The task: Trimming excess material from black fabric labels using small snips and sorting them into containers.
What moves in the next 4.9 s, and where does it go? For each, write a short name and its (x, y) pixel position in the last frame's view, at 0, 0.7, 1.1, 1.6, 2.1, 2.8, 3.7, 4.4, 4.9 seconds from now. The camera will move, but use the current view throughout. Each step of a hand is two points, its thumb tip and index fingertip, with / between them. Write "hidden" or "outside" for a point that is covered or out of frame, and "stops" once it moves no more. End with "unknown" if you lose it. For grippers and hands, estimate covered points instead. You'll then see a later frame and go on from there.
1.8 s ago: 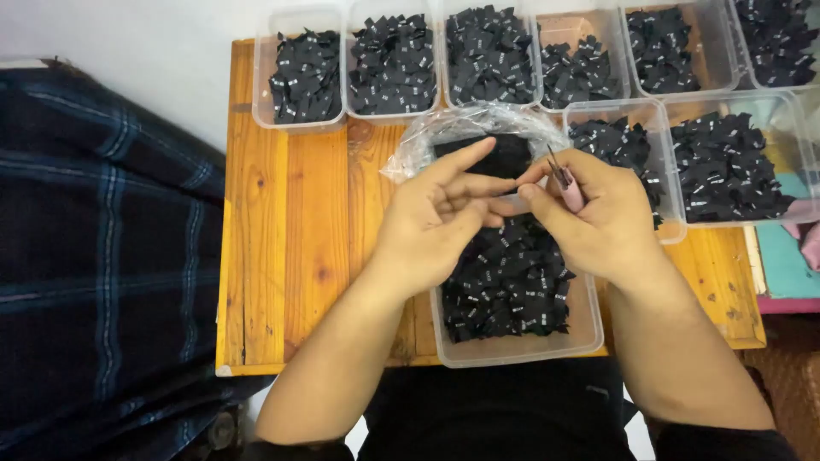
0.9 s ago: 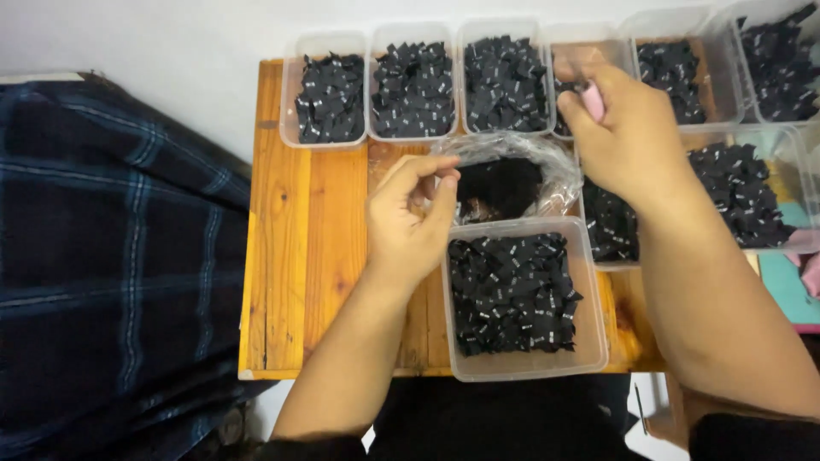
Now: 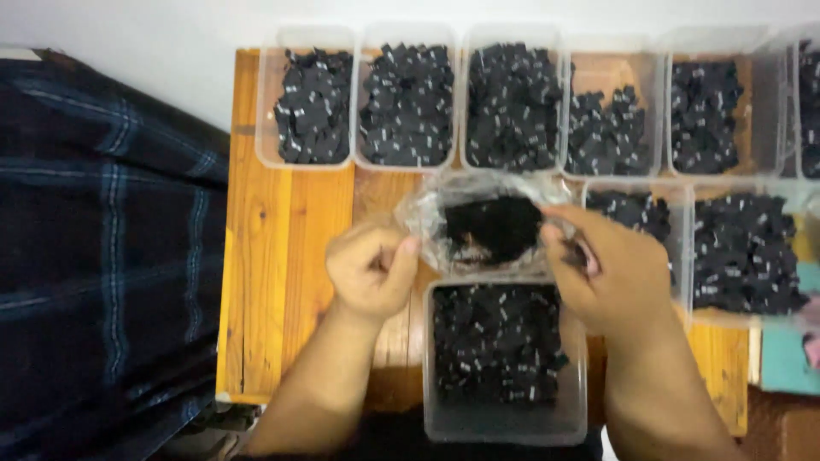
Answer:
pink-handled thread snips: (583, 255) (572, 209) (573, 242) (559, 220) (571, 239) (570, 243) (583, 254) (596, 264) (559, 290)
black fabric label: hidden hidden hidden hidden hidden hidden hidden (524, 253) (499, 252)
left hand: (416, 236)/(412, 263) (436, 197)/(420, 235) (367, 230)/(375, 262) (407, 241)/(406, 279) (421, 253)/(418, 293) (463, 285)/(476, 290) (505, 292)/(496, 298) (506, 260)/(510, 246) (500, 260)/(484, 218)
right hand: (548, 240)/(540, 215) (554, 192)/(552, 171) (566, 246)/(559, 188) (559, 232)/(547, 183) (561, 233)/(558, 205) (562, 246)/(549, 208) (549, 239)/(545, 229) (539, 251)/(543, 240) (508, 268)/(516, 258)

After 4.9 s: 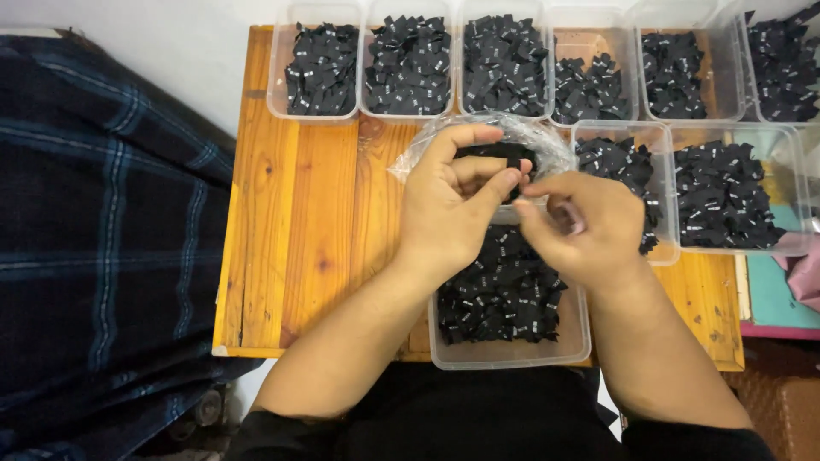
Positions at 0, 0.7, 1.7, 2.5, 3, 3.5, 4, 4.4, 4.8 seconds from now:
pink-handled thread snips: (570, 216) (589, 187) (538, 184) (535, 179) stops
black fabric label: (514, 168) (526, 183) (518, 171) (523, 164) (524, 165) (522, 167) stops
left hand: (515, 174)/(500, 135) (514, 190)/(518, 150) (509, 172)/(513, 163) (516, 162)/(521, 157) (517, 166)/(521, 160) (518, 166)/(520, 163) stops
right hand: (519, 198)/(527, 188) (539, 177)/(542, 180) (540, 183)/(522, 196) (542, 184)/(527, 198) (544, 181)/(526, 197) (541, 182)/(526, 202) (540, 181)/(527, 203) stops

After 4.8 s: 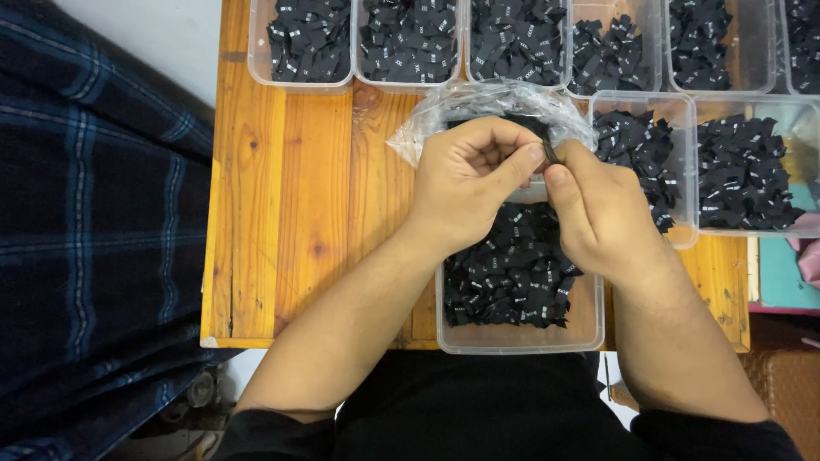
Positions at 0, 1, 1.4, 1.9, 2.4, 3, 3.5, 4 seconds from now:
pink-handled thread snips: (551, 155) hidden hidden (744, 127) (621, 142) (613, 145) (563, 149) (546, 155)
black fabric label: (542, 143) (573, 147) (576, 145) (558, 134) (552, 139) (557, 142) (532, 137) (536, 140)
left hand: (539, 145)/(543, 145) (566, 150)/(570, 142) (570, 156)/(573, 139) (553, 147)/(555, 137) (548, 143)/(546, 131) (550, 147)/(553, 134) (522, 133)/(527, 129) (525, 137)/(531, 134)
right hand: (561, 159)/(550, 186) outside outside (652, 147)/(636, 135) (563, 151)/(568, 135) (559, 148)/(564, 141) (572, 150)/(537, 166) (550, 159)/(535, 173)

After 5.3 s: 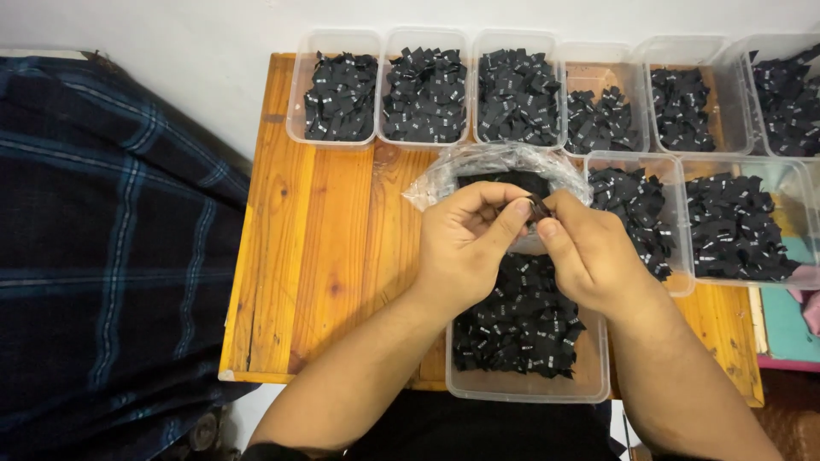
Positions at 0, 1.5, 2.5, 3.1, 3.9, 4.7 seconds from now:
pink-handled thread snips: (542, 211) (537, 208) (573, 202) (596, 214) (716, 164) (600, 208)
black fabric label: (532, 202) (529, 200) (513, 180) (537, 210) hidden hidden
left hand: (525, 198)/(530, 194) (520, 200)/(524, 196) (507, 182)/(508, 169) (526, 212)/(520, 172) (549, 298)/(568, 289) (530, 214)/(539, 212)
right hand: (549, 210)/(535, 226) (542, 213)/(532, 226) (550, 191)/(560, 181) (546, 217)/(550, 202) (663, 161)/(665, 169) (556, 209)/(557, 216)

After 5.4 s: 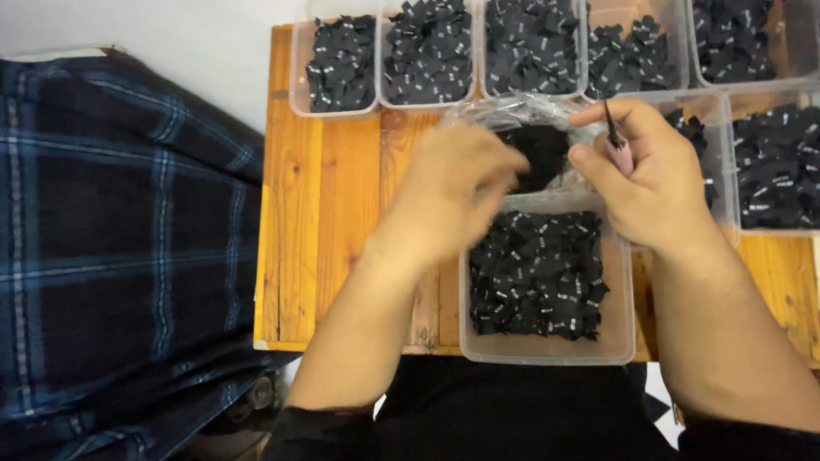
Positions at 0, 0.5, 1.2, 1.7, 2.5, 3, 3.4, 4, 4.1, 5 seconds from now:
pink-handled thread snips: (619, 146) (616, 154) (628, 183) (605, 223) (618, 209) (630, 179) (633, 173) (580, 161) (575, 162) (563, 169)
black fabric label: hidden hidden hidden (557, 228) (568, 224) (568, 186) (570, 182) (546, 156) stops
left hand: (514, 176)/(533, 166) (502, 220)/(507, 236) (528, 224)/(511, 241) (541, 233)/(520, 247) (566, 232)/(569, 227) (559, 192)/(561, 193) (561, 190)/(567, 190) (540, 161)/(542, 164) (540, 160)/(545, 163) (541, 169)/(546, 164)
right hand: (578, 147)/(576, 125) (574, 158)/(576, 137) (573, 203)/(567, 188) (570, 248)/(576, 236) (573, 230)/(581, 229) (577, 194)/(573, 182) (578, 182)/(579, 178) (590, 170)/(575, 186) (584, 172)/(582, 192) (573, 177)/(581, 199)

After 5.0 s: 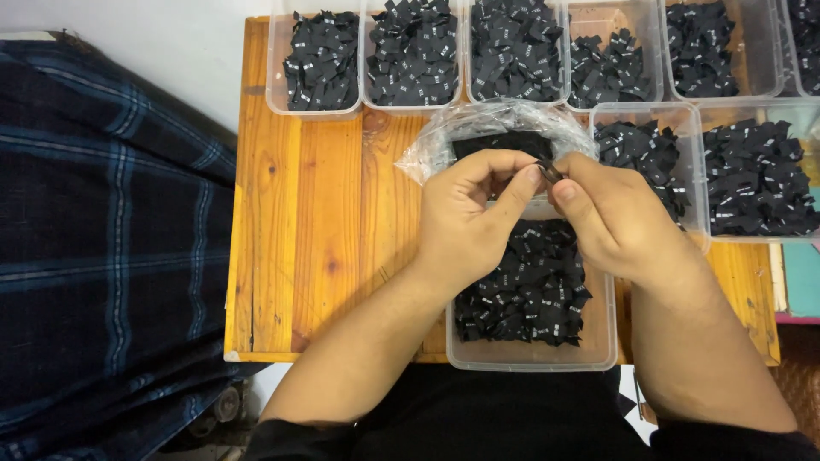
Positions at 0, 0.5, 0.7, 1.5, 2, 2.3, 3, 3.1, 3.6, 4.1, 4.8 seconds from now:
right hand: (562, 183)/(568, 205) (559, 184)/(569, 207) (559, 180)/(571, 207) (562, 170)/(557, 204) (559, 179)/(571, 210) (556, 182)/(572, 207) (560, 171)/(559, 209) (565, 167)/(561, 208) (565, 171)/(558, 207) (561, 171)/(556, 207) (567, 166)/(559, 205)

